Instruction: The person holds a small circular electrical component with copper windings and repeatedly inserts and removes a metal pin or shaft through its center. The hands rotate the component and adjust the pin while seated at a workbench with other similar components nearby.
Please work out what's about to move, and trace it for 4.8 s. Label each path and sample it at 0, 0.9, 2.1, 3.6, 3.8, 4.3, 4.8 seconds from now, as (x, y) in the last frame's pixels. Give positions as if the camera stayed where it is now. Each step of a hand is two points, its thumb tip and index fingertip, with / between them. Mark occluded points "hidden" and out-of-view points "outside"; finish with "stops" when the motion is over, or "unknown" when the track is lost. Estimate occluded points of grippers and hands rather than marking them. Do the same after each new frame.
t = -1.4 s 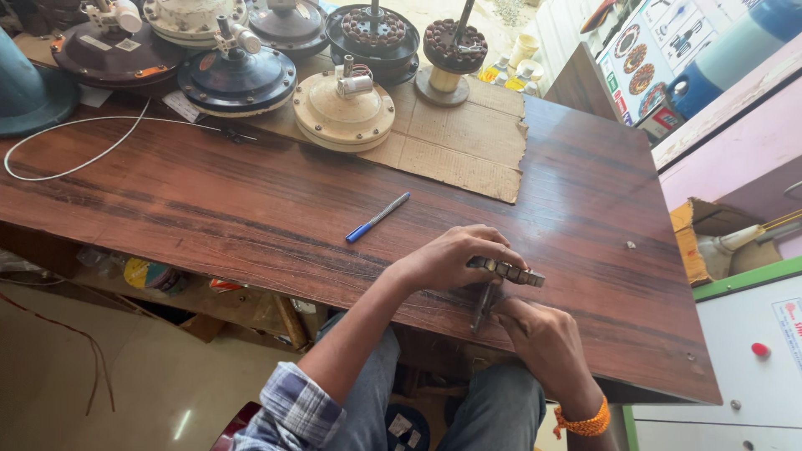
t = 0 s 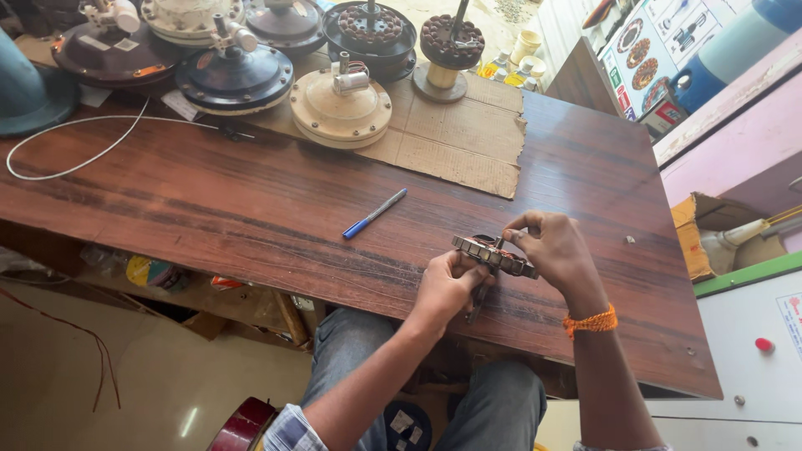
left hand: (484, 267)/(484, 268) (490, 277)/(519, 251) (487, 295)/(481, 288) (502, 275)/(525, 248) (494, 290)/(523, 264) (485, 289)/(480, 286) (496, 284)/(493, 282)
right hand: (512, 234)/(512, 231) (530, 286)/(525, 282) (522, 281)/(522, 279) (518, 313)/(509, 304) (501, 318)/(496, 308) (527, 286)/(530, 279) (514, 242)/(510, 239)

